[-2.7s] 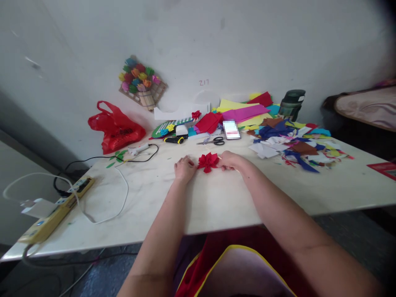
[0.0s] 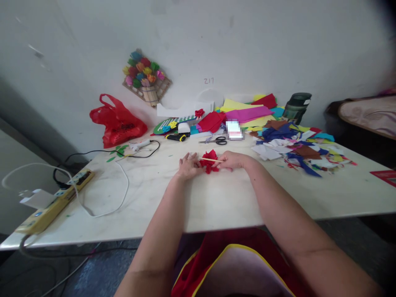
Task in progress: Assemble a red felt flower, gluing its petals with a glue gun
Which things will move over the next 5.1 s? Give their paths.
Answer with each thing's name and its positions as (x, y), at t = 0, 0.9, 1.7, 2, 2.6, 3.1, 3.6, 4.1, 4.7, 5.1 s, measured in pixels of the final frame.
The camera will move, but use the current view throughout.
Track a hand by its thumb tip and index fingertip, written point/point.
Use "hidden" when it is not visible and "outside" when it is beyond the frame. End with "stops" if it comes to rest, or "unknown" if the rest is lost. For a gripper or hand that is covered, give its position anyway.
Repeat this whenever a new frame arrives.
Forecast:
red felt flower: (210, 162) (209, 160) (209, 162) (211, 164) (214, 172) (208, 162) (211, 166) (196, 157) (199, 158) (203, 161)
thin wooden stick: (213, 160) (208, 165) (230, 144) (225, 150) (221, 155) (216, 148) (213, 150) (219, 144) (219, 144) (215, 145)
right hand: (219, 169)/(213, 169) (216, 172)/(212, 173) (222, 151)/(222, 155) (218, 153)/(222, 158) (214, 161)/(219, 163) (212, 154)/(212, 155) (210, 150)/(211, 154) (217, 145)/(217, 150) (217, 144)/(215, 148) (212, 149)/(214, 154)

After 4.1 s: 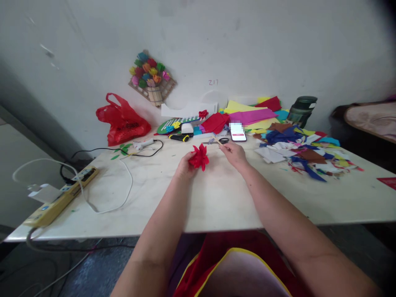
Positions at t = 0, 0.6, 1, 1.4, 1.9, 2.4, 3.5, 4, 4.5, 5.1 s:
red felt flower: (199, 158) (202, 159) (206, 162) (211, 160) (209, 158) (207, 158) (211, 166) stops
thin wooden stick: (222, 145) (223, 145) (219, 146) (214, 152) (212, 149) (215, 154) (219, 152) (219, 152) (218, 152) (214, 155)
left hand: (197, 153)/(199, 153) (200, 153)/(196, 155) (203, 154)/(199, 157) (209, 154)/(204, 155) (199, 147)/(200, 149) (207, 155)/(202, 152) (209, 160)/(206, 157) (196, 145)/(201, 150) (211, 154)/(206, 152) (208, 150)/(206, 152)
right hand: (220, 146)/(220, 151) (221, 145)/(219, 149) (215, 150)/(217, 155) (216, 158)/(217, 160) (216, 155)/(216, 158) (214, 160)/(212, 158) (213, 156)/(215, 156) (215, 153)/(217, 158) (215, 154)/(218, 158) (211, 157)/(217, 160)

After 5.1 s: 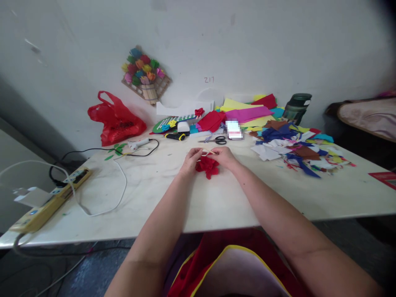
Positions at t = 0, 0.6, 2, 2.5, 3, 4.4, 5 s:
left hand: (204, 149)/(202, 151) (209, 161)/(206, 156) (203, 158)/(204, 158) (206, 159)/(204, 158) (208, 159)/(206, 160) (206, 157)/(204, 161) (205, 158)/(204, 162)
right hand: (207, 156)/(213, 159) (208, 149)/(209, 154) (208, 157)/(203, 153) (208, 157)/(202, 155) stops

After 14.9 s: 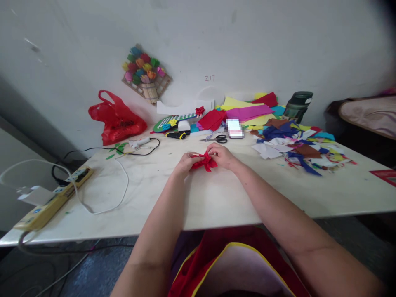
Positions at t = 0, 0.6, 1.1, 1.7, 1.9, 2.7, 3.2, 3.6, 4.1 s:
left hand: (206, 158)/(203, 158) (205, 153)/(201, 160) (206, 155)/(200, 160) (202, 156)/(199, 158) (201, 156)/(199, 157) (203, 157)/(202, 158) (202, 158)/(200, 159) (201, 152)/(198, 159) (195, 153)/(197, 151)
right hand: (208, 156)/(209, 160) (208, 156)/(209, 160) (208, 156)/(209, 160) (209, 155)/(206, 155) (209, 156)/(204, 152) (208, 156)/(206, 159) (207, 156)/(204, 160) (206, 156)/(204, 159) (204, 154)/(203, 156)

